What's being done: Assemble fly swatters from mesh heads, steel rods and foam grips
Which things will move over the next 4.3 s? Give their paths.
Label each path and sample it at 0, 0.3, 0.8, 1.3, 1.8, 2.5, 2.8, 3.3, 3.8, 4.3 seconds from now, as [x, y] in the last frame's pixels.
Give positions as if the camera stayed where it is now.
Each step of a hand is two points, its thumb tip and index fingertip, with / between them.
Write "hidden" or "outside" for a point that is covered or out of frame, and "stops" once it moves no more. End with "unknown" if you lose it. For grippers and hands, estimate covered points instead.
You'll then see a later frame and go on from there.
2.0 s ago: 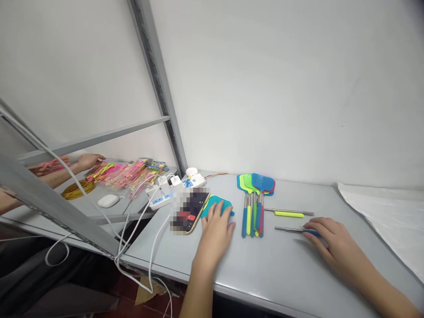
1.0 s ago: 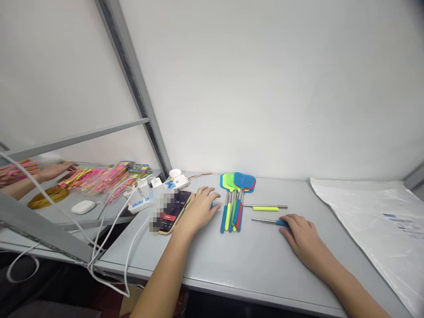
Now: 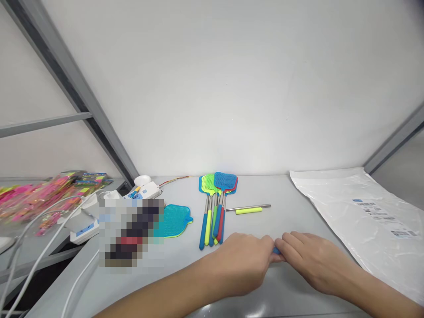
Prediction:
blue foam grip: [277, 250] [272, 243] [274, 231] [281, 236] [279, 230] [267, 213] [264, 215] [268, 231] [273, 231] [276, 228]
steel rod: hidden hidden [267, 230] [259, 232] [264, 229] [247, 214] [251, 216] [254, 224] [257, 232] [260, 240]
left hand: [277, 256]/[264, 259] [273, 246]/[262, 257] [270, 233]/[261, 243] [241, 208]/[258, 214] [264, 229]/[258, 237] [248, 214]/[243, 218] [249, 216]/[246, 220] [261, 240]/[259, 243] [267, 231]/[268, 252] [269, 230]/[259, 245]
right hand: [287, 250]/[283, 254] [280, 241]/[283, 243] [279, 228]/[281, 233] [278, 243]/[284, 242] [279, 235]/[290, 238] [285, 209]/[289, 201] [263, 221]/[261, 212] [265, 238]/[275, 239] [270, 238]/[282, 231] [273, 223]/[279, 224]

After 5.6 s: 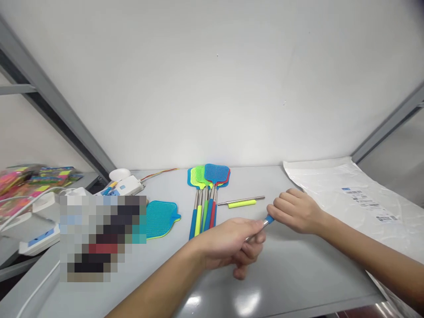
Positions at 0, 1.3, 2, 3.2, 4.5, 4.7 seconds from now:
blue foam grip: [271, 219] [260, 210] [237, 215] [238, 209] [242, 212] [242, 212]
steel rod: [256, 232] [221, 183] [227, 192] [228, 194] [230, 197] [232, 199]
left hand: [266, 223]/[260, 246] [208, 195]/[208, 202] [215, 201]/[214, 203] [214, 205]/[220, 196] [207, 194]/[211, 193] [208, 194]/[210, 193]
right hand: [274, 212]/[270, 215] [256, 217]/[262, 216] [246, 216]/[239, 213] [244, 212]/[241, 209] [243, 192]/[242, 196] [243, 190]/[242, 196]

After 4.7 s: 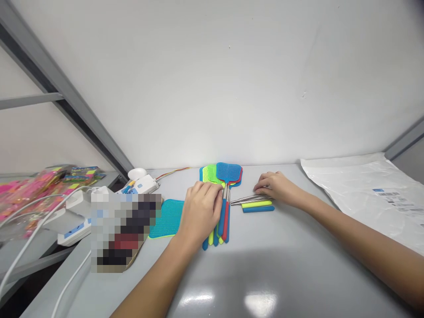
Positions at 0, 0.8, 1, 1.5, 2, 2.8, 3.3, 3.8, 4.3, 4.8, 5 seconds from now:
steel rod: [245, 198] [247, 199] [247, 199] [241, 201] hidden hidden hidden [257, 203] stops
blue mesh swatter head: [229, 172] [229, 172] [229, 172] [220, 172] [241, 141] [255, 217] [193, 206] [188, 212] [185, 215] [174, 218] [175, 218]
steel rod: hidden hidden hidden hidden [243, 188] [267, 204] [283, 215] [213, 238] [203, 209] [198, 217] [196, 217]
blue foam grip: [222, 219] [222, 219] [226, 221] [236, 226] [251, 233] [369, 228] [308, 218] [266, 211] [235, 206] stops
left hand: [221, 193]/[223, 192] [223, 196]/[224, 196] [224, 197]/[222, 200] [223, 201]/[217, 208] [248, 218]/[246, 217] [253, 220]/[254, 230] [179, 213]/[174, 228] unknown
right hand: [257, 189]/[256, 195] [259, 190]/[258, 197] [260, 190]/[258, 197] [246, 194]/[247, 202] [237, 186]/[233, 197] [290, 224]/[290, 228] [276, 229]/[268, 219] [205, 244]/[214, 246] [195, 214]/[206, 214] [195, 219]/[204, 220] [193, 219]/[203, 219]

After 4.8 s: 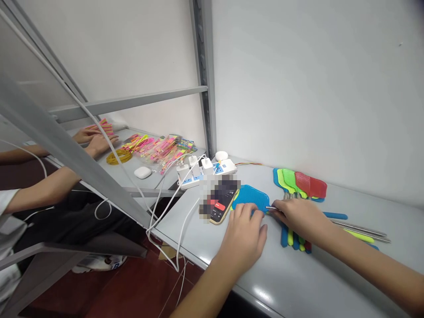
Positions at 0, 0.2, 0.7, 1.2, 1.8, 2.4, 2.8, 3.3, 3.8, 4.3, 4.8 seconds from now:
steel rod: [276, 208] [275, 207] [273, 206] [287, 205] [333, 244] [369, 266] [396, 282] outside [367, 197] [356, 200] [352, 202]
blue foam grip: [333, 216] [331, 214] [327, 214] [356, 217] [371, 250] outside outside outside [362, 247] [346, 237] [343, 235]
left hand: [265, 227]/[266, 221] [263, 229]/[266, 219] [262, 228]/[264, 216] [271, 227]/[271, 214] [310, 242]/[313, 250] [402, 273]/[414, 288] [378, 300]/[401, 311] outside/[385, 301] [352, 203]/[338, 209] [339, 204]/[330, 207] [337, 207]/[329, 206]
right hand: [274, 208]/[281, 213] [272, 207]/[280, 212] [269, 211]/[277, 212] [283, 211]/[289, 211] [371, 257]/[384, 270] outside outside outside [366, 253]/[365, 256] [357, 243]/[352, 243] [356, 241]/[349, 239]

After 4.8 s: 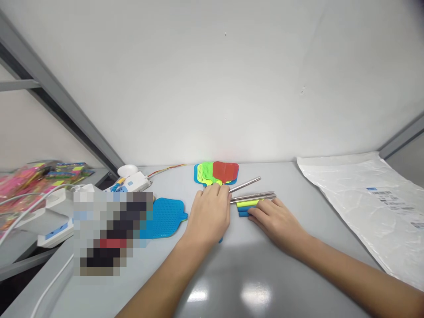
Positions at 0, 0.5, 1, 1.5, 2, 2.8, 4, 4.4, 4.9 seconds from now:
steel rod: [241, 185] [246, 191] [246, 193] [247, 189] [249, 188] [250, 193] stops
blue foam grip: [246, 215] [248, 214] [256, 214] [254, 211] [255, 210] [264, 211] [256, 216] stops
left hand: [230, 195]/[229, 195] [231, 200]/[234, 198] [230, 202]/[234, 197] [231, 195]/[239, 191] [235, 191]/[240, 191] [266, 215]/[254, 190] [254, 215]/[253, 196] [253, 215]/[252, 196] [256, 219]/[253, 194]
right hand: [253, 216]/[251, 215] [252, 216]/[252, 213] [257, 219]/[257, 198] [256, 212]/[257, 192] [255, 212]/[261, 179] [258, 213]/[259, 187] [268, 195]/[264, 194] [270, 193]/[266, 193] [269, 198]/[263, 192]

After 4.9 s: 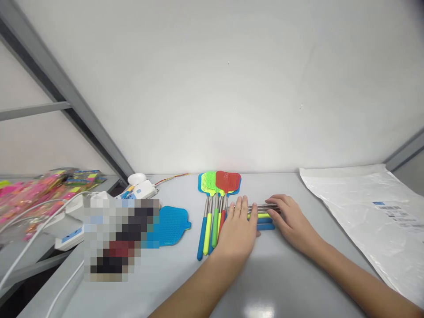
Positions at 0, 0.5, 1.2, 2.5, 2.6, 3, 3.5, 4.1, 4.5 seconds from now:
steel rod: [254, 205] [247, 208] [250, 215] stops
red mesh swatter head: [228, 181] [228, 181] [228, 181] [284, 170] [287, 168] [216, 236] [189, 276] [189, 282] [132, 279]
steel rod with red grip: [223, 213] [223, 213] [223, 213] [268, 245] [271, 254] [269, 288] [283, 295] [289, 279] [346, 215]
left hand: [259, 231]/[255, 204] [240, 226]/[234, 198] [222, 213]/[214, 216] [259, 258]/[268, 270] [263, 270]/[279, 294] outside/[197, 285] outside outside [79, 303]/[116, 291]
right hand: [271, 210]/[266, 203] [259, 235]/[254, 217] [258, 229]/[255, 217] [275, 222]/[259, 217] [279, 214]/[263, 224] outside outside [246, 309]/[236, 316] [284, 221]/[280, 216]

